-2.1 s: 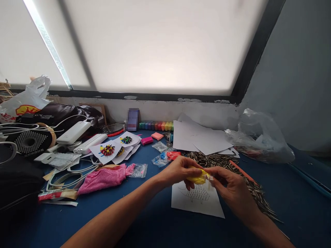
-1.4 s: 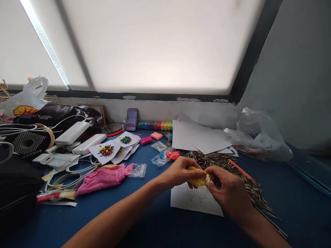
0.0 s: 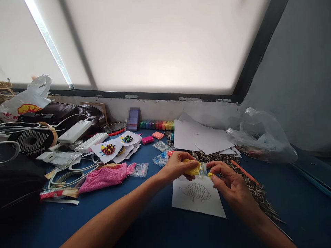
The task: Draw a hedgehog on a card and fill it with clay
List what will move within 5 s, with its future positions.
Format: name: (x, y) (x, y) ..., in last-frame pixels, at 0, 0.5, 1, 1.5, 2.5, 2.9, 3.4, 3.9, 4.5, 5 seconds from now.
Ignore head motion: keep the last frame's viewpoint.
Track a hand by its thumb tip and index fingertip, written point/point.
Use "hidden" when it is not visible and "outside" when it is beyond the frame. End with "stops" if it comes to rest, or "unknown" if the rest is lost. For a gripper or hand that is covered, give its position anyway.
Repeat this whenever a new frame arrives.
yellow clay packet: (192, 169) (180, 159) (170, 155) (159, 151) (163, 153) stops
white card with hedgehog drawing: (198, 195) (198, 195) (198, 195) (198, 195) (196, 183) (195, 184) (194, 187) (194, 187) (194, 187) (196, 185)
small piece of yellow clay: (210, 175) (208, 175) (207, 175) (205, 175) (207, 176) (203, 179) hidden hidden hidden hidden
left hand: (203, 162)/(197, 163) (179, 158)/(184, 154) (178, 155)/(180, 159) (180, 153)/(183, 153) (186, 176)/(185, 171) (193, 174)/(190, 176) (209, 175)/(206, 179) (209, 175)/(205, 180) (185, 159)/(189, 162) (184, 178)/(180, 178)
right hand: (209, 174)/(209, 181) (212, 174)/(210, 182) (208, 174)/(208, 182) (205, 170)/(204, 173) (204, 175)/(208, 182) (202, 178)/(202, 181) (204, 177)/(202, 178) (205, 175)/(203, 178) (230, 186)/(241, 195) (217, 170)/(222, 181)

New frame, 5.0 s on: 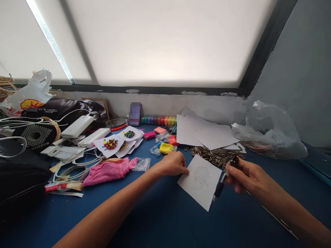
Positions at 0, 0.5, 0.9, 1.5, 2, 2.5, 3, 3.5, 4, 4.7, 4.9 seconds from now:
white card with hedgehog drawing: (201, 180) (200, 184) (200, 184) (196, 183) stops
black pen: (224, 178) (222, 175) (224, 173) (218, 175) stops
left hand: (187, 173)/(183, 173) (190, 171)/(189, 171) (191, 171)/(190, 170) (191, 171)/(190, 170) (192, 173)/(189, 170) (191, 182)/(189, 174) stops
right hand: (222, 166)/(227, 177) (215, 165)/(220, 174) (206, 170)/(206, 176) (201, 173)/(204, 186) (200, 173)/(203, 187) (203, 174)/(205, 188) (200, 175)/(203, 188) (199, 174)/(203, 190) stops

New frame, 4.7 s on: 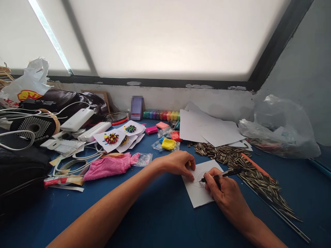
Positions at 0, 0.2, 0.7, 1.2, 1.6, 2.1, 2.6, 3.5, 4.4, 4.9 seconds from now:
white card with hedgehog drawing: (202, 183) (202, 183) (202, 183) (208, 183) (209, 183) (205, 187) (202, 189) (200, 186) stops
black pen: (222, 175) (222, 175) (222, 175) (235, 163) hidden hidden hidden hidden hidden hidden
left hand: (194, 182)/(193, 172) (194, 182)/(193, 171) (196, 179)/(193, 172) (191, 168)/(190, 168) (189, 168)/(189, 168) (195, 168)/(191, 168) (202, 159)/(205, 164) (194, 149)/(196, 151) (213, 157)/(212, 163) (228, 169)/(215, 172)
right hand: (204, 173)/(208, 190) (204, 174)/(209, 191) (205, 173)/(208, 188) (229, 168)/(242, 182) (229, 173)/(231, 179) (220, 170)/(213, 163) (225, 171)/(217, 166) (212, 209)/(221, 206) (214, 174)/(213, 180) (218, 171)/(213, 173)

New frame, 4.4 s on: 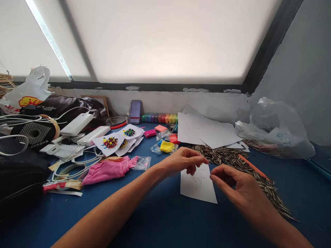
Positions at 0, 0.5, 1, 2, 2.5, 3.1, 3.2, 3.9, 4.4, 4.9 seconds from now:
white card with hedgehog drawing: (198, 185) (198, 185) (198, 185) (196, 180) stops
small piece of yellow clay: hidden hidden (215, 169) (201, 181) (199, 181) stops
left hand: (209, 159)/(209, 164) (222, 170)/(211, 173) (221, 169)/(211, 176) (192, 163)/(194, 165) (191, 164)/(194, 165) (193, 163)/(194, 165) (194, 163)/(193, 165) (194, 162)/(192, 165) (194, 163)/(192, 164) (192, 165)/(192, 166)
right hand: (211, 176)/(210, 181) (214, 172)/(210, 174) (215, 173)/(212, 176) (203, 181)/(200, 184) (199, 181)/(197, 187) (209, 190)/(196, 186) (208, 190)/(195, 187) (213, 199)/(198, 198) (211, 195)/(194, 187) (210, 198)/(197, 198)

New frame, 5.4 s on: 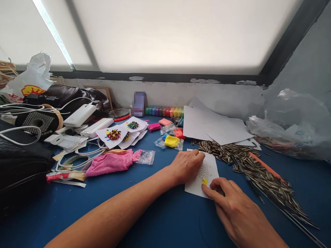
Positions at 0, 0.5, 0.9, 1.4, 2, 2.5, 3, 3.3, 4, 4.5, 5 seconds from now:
right hand: (219, 201)/(202, 194) (217, 197)/(201, 191) (220, 197)/(204, 189) (221, 200)/(203, 194) (221, 195)/(202, 182) (221, 198)/(203, 193) (224, 204)/(204, 196) (221, 203)/(202, 194) (222, 203)/(202, 193) (221, 199)/(201, 187) (222, 200)/(202, 187)

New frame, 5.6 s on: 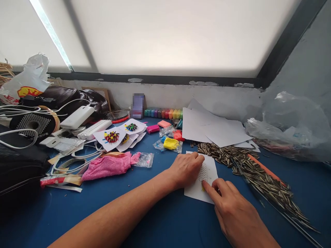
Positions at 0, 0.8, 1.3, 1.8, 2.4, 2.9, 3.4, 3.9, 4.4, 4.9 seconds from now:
right hand: (219, 197)/(200, 183) (220, 197)/(200, 183) (221, 198)/(201, 183) (219, 205)/(200, 194) (222, 204)/(201, 189) (219, 206)/(200, 195) (223, 206)/(201, 191) (219, 206)/(199, 193) (222, 205)/(202, 192) (221, 208)/(202, 196)

